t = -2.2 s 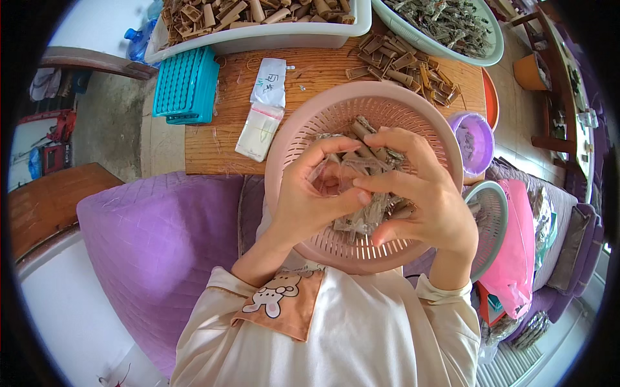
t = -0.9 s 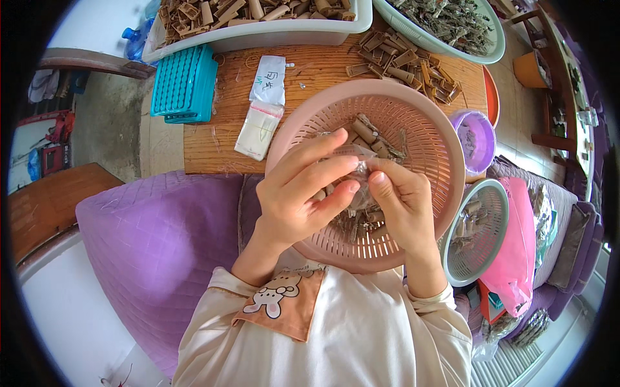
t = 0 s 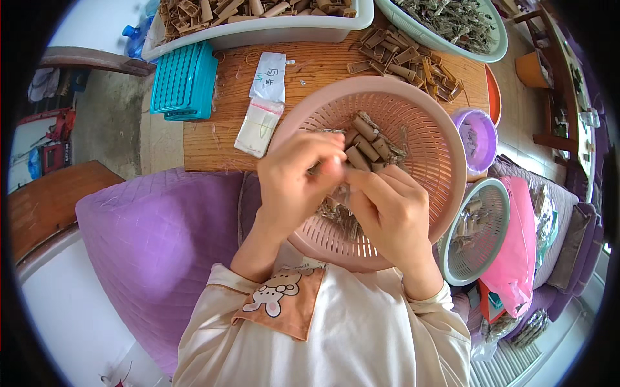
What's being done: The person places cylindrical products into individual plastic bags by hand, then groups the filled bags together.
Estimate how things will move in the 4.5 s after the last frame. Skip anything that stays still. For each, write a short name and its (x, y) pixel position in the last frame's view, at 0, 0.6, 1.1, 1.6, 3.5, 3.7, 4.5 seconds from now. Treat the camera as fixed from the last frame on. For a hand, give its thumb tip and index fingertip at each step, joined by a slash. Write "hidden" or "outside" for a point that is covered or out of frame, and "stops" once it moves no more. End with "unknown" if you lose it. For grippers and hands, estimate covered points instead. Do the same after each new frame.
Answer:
small clear plastic bag: (339, 193) (345, 198) (333, 188) (348, 193) (464, 204) (473, 220) hidden
brown cylindrical product: hidden hidden (335, 191) (350, 200) (466, 206) (473, 222) hidden
left hand: (328, 152)/(334, 148) (341, 171)/(349, 158) (257, 113)/(262, 110) (303, 183)/(311, 180) outside/(187, 15) unknown
right hand: (359, 188)/(357, 178) (358, 187)/(355, 173) (359, 190)/(352, 178) (377, 186)/(368, 172) (485, 178)/(487, 210) (500, 209)/(501, 219) (335, 202)/(338, 188)

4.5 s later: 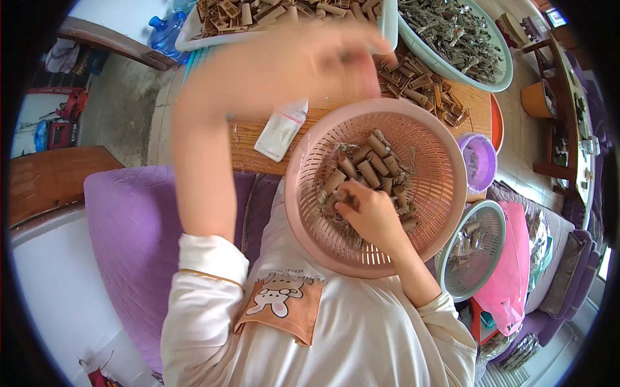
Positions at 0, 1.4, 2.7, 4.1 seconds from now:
small clear plastic bag: hidden hidden (277, 139) (351, 188)
brown cylindrical product: (342, 196) (406, 169) (422, 177) (396, 176)
left hand: (375, 88)/(376, 55) (376, 203)/(373, 191) (268, 145)/(254, 145) (349, 201)/(341, 166)
right hand: (345, 210)/(348, 198) (418, 177)/(404, 164) (411, 187)/(408, 169) (403, 190)/(410, 164)

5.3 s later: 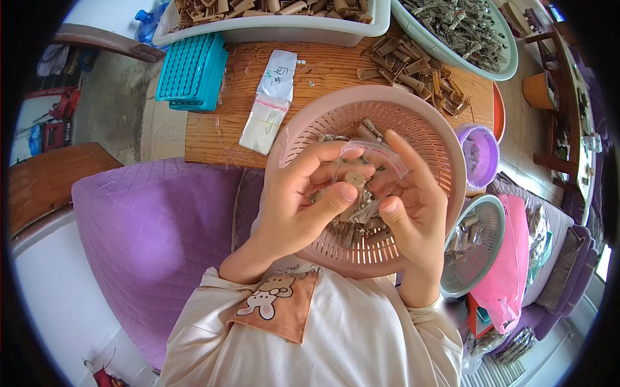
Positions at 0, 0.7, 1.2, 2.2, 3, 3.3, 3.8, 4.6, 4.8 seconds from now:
small clear plastic bag: (360, 179) (370, 177) (342, 201) (351, 216) (368, 210) (375, 210) (390, 220) (456, 222) hidden
brown cylindrical product: (354, 189) (364, 189) (342, 208) hidden (363, 210) (372, 214) (386, 225) hidden hidden
left hand: (356, 189)/(355, 148) (365, 182)/(354, 143) (316, 141)/(314, 134) (343, 191)/(356, 187) (333, 175)/(348, 173) (362, 179)/(357, 176) (362, 185)/(368, 176) (256, 133)/(239, 141) (251, 144)/(242, 144)
right hand: (386, 191)/(382, 151) (388, 173)/(378, 159) (366, 206)/(363, 193) (362, 211)/(367, 211) (401, 207)/(385, 198) (408, 190)/(393, 177) (434, 197)/(423, 214) (459, 204)/(470, 194) (365, 186)/(376, 168)

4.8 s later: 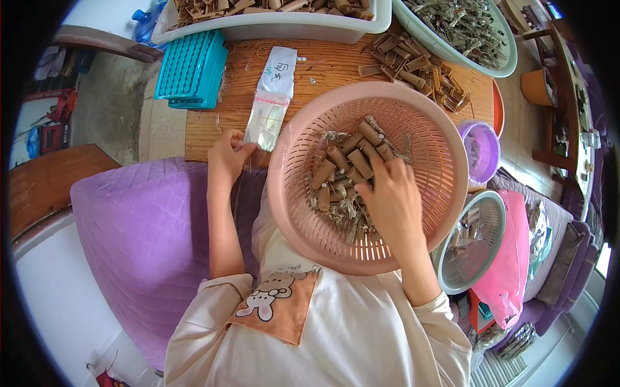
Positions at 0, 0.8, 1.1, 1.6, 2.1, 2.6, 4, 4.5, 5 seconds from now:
small clear plastic bag: (263, 124) (377, 205) (371, 184) (346, 161) (350, 176) (360, 193) (374, 192) (355, 205) (366, 209)
brown cylindrical product: (380, 176) (410, 167) (386, 160) (423, 173) (390, 168) (371, 192) (370, 201) (355, 209) (363, 216)
left hand: (251, 142)/(242, 141) (367, 219)/(373, 183) (356, 194)/(349, 179) (334, 174)/(326, 140) (347, 191)/(342, 155) (366, 210)/(366, 171) (358, 175)/(341, 142) (334, 144)/(339, 141) (293, 152)/(297, 113)
right hand: (368, 183)/(378, 164) (440, 183)/(381, 166) (396, 171)/(375, 161) (433, 189)/(443, 167) (402, 176)/(409, 162) (387, 191)/(395, 181) (390, 175)/(382, 160) (368, 202)/(369, 186) (391, 195)/(380, 180)

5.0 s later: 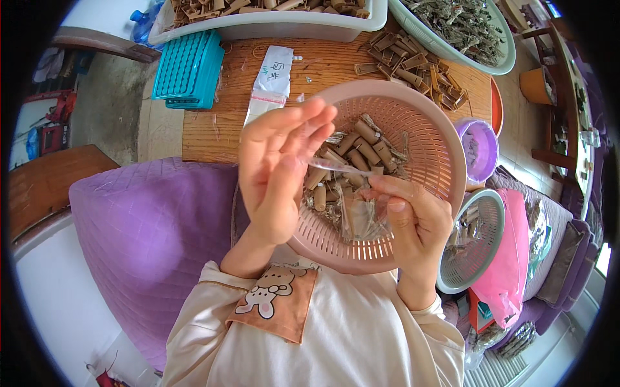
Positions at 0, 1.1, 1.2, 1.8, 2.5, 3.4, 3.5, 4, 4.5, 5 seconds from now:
small clear plastic bag: (361, 208) (370, 226) (370, 226) (384, 248) (463, 237) hidden hidden hidden hidden hidden
brown cylindrical product: (358, 215) (368, 227) (368, 229) (378, 253) (463, 240) hidden hidden hidden hidden hidden
small clear plastic bag: hidden hidden hidden hidden (264, 120) (234, 134) (238, 134) (370, 199) (366, 158) (366, 174)
brown cylindrical product: hidden hidden hidden hidden hidden (429, 150) (439, 151) (366, 169) (447, 165) (388, 169)
stack of clear plastic bags: (263, 106) (263, 106) (263, 106) (263, 106) (264, 119) stops
left hand: (287, 150)/(291, 112) (364, 198)/(355, 197) (362, 196)/(355, 196) (374, 213)/(371, 205) (254, 121)/(231, 130) (224, 137)/(220, 129) (230, 139)/(224, 125) (357, 204)/(355, 187) (345, 180)/(337, 149) (354, 190)/(350, 157)
right hand: (386, 193)/(376, 178) (405, 208)/(385, 188) (404, 207)/(384, 187) (441, 239)/(416, 244) (471, 232)/(474, 225) (432, 149)/(421, 134) (448, 153)/(429, 133) (375, 183)/(369, 156) (441, 178)/(465, 160) (399, 180)/(409, 157)

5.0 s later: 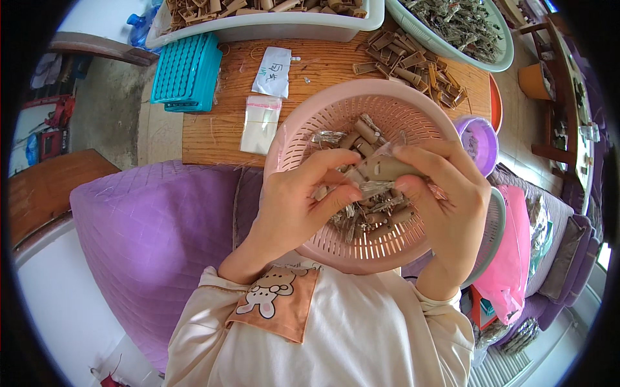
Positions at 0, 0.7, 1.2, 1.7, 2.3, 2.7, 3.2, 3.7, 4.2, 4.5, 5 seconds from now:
small clear plastic bag: (366, 174) (358, 202) (355, 178) (373, 180) (353, 202) (354, 212) (354, 206) (342, 196) (370, 224) (401, 229) (466, 231)
brown cylindrical product: (387, 168) (367, 191) (358, 190) (368, 190) (355, 207) (354, 211) (354, 216) (344, 200) (365, 224) (395, 226) (466, 233)
left hand: (354, 190)/(349, 157) (369, 208)/(369, 170) (355, 183)/(353, 147) (360, 177)/(348, 140) (227, 104)/(228, 94) (348, 179)/(358, 170) (331, 181)/(335, 173) (306, 133)/(309, 132) (340, 196)/(340, 195) (375, 197)/(363, 193) (240, 109)/(234, 121)
right hand: (399, 179)/(409, 156) (386, 188)/(378, 167) (368, 198)/(377, 146) (385, 168)/(375, 152) (374, 194)/(366, 181) (361, 197)/(358, 175) (365, 198)/(361, 174) (363, 202)/(358, 187) (401, 202)/(377, 190) (426, 191)/(401, 190) (485, 204)/(488, 221)

